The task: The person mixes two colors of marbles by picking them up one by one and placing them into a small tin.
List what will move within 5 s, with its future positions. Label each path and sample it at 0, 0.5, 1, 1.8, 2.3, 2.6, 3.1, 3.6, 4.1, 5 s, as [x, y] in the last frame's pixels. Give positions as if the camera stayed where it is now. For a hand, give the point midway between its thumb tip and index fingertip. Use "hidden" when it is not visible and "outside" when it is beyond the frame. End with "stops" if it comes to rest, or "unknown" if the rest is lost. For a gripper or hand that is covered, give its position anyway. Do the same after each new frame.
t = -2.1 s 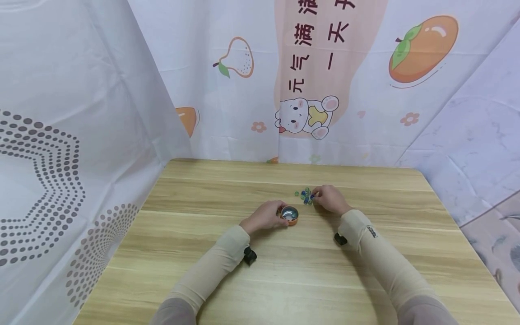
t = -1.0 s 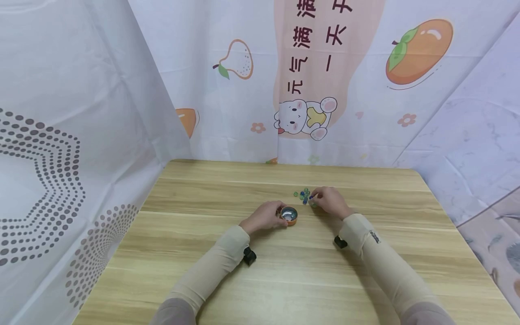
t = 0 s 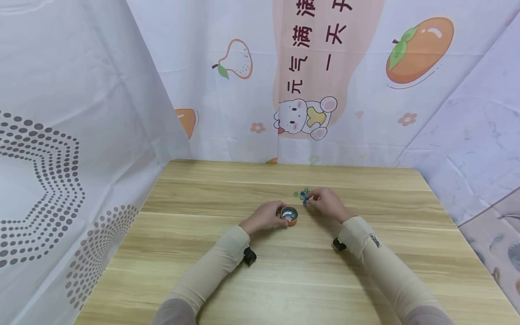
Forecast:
small metal tweezers: [310, 199] [305, 201] [301, 203] [299, 209] [302, 204] [307, 198] [312, 192] [316, 198] [319, 201] [321, 204]
blue glass marble: [306, 200] [301, 201] [297, 205] [294, 213] [292, 216] hidden hidden hidden hidden hidden
right hand: [306, 201] [300, 204] [296, 208] [294, 213] [297, 208] [301, 202] [308, 196] [313, 200] [318, 203] [320, 208]

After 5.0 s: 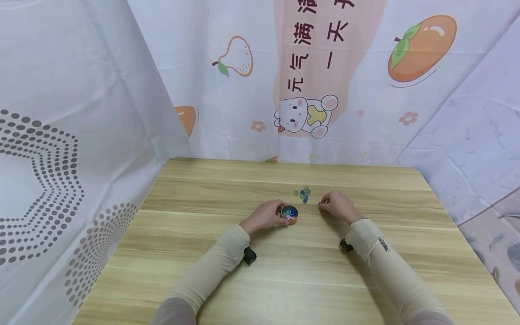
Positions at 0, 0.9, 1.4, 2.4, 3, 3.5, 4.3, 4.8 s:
small metal tweezers: [321, 203] [321, 204] [319, 203] [311, 204] [306, 203] [301, 205] [298, 209] [298, 210]
pale green glass marble: [317, 207] [317, 206] [315, 206] [308, 206] [303, 205] [298, 207] [294, 212] [293, 213]
right hand: [320, 207] [319, 206] [314, 207] [308, 206] [301, 208] [297, 209] [294, 212] [293, 215]

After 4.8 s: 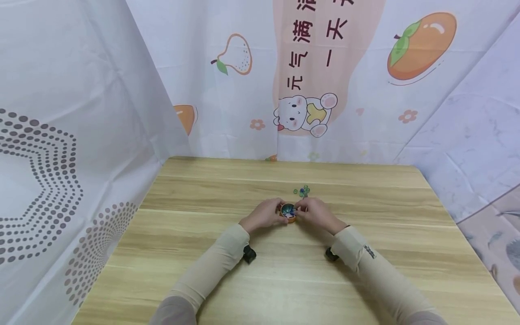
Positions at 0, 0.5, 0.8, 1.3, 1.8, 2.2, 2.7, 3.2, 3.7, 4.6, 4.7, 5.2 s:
small metal tweezers: [297, 209] [303, 202] [311, 197] [310, 197] [310, 197] [309, 198] [308, 199] stops
right hand: [293, 213] [300, 205] [307, 199] [308, 200] [307, 201] [306, 203] [305, 203] [303, 202] stops

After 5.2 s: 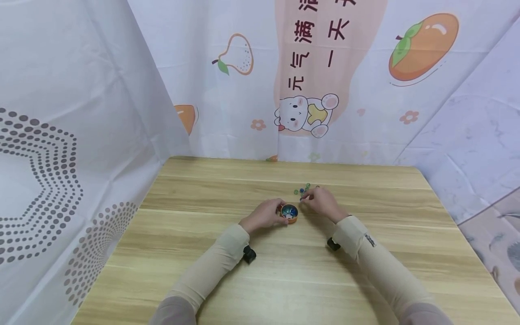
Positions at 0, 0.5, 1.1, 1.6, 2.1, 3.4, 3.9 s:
small metal tweezers: [306, 197] [303, 200] [300, 204] [299, 207] [300, 207] [306, 198] [310, 191]
blue glass marble: [302, 199] [299, 201] [296, 206] [294, 211] [293, 212] hidden hidden
right hand: [300, 202] [298, 203] [295, 208] [294, 211] [295, 211] [302, 202] [307, 194]

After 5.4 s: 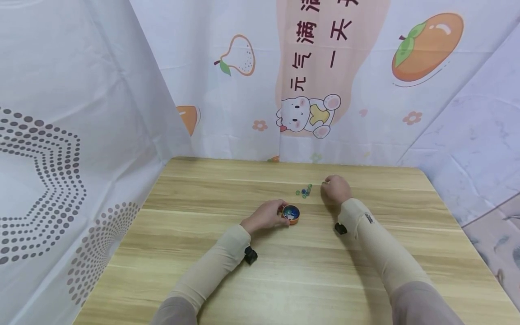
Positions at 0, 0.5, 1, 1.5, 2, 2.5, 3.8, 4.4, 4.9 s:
small metal tweezers: [326, 182] [326, 182] [327, 182] [322, 182] [314, 181] [311, 187] [301, 207] [302, 206] [311, 199]
green glass marble: [323, 183] [323, 184] [324, 184] [318, 182] [310, 182] [307, 189] [297, 211] [293, 213] hidden
right hand: [325, 184] [325, 187] [325, 186] [318, 184] [310, 185] [307, 191] [297, 211] [298, 211] [307, 201]

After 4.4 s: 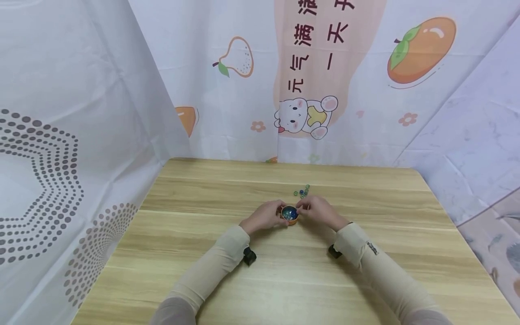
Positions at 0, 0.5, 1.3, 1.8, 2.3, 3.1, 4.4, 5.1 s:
small metal tweezers: [300, 207] [309, 199] [313, 192] [313, 187] [311, 185] [311, 186] [312, 189] [309, 191]
right hand: [295, 211] [305, 202] [310, 194] [310, 188] [308, 187] [309, 188] [308, 191] [303, 195]

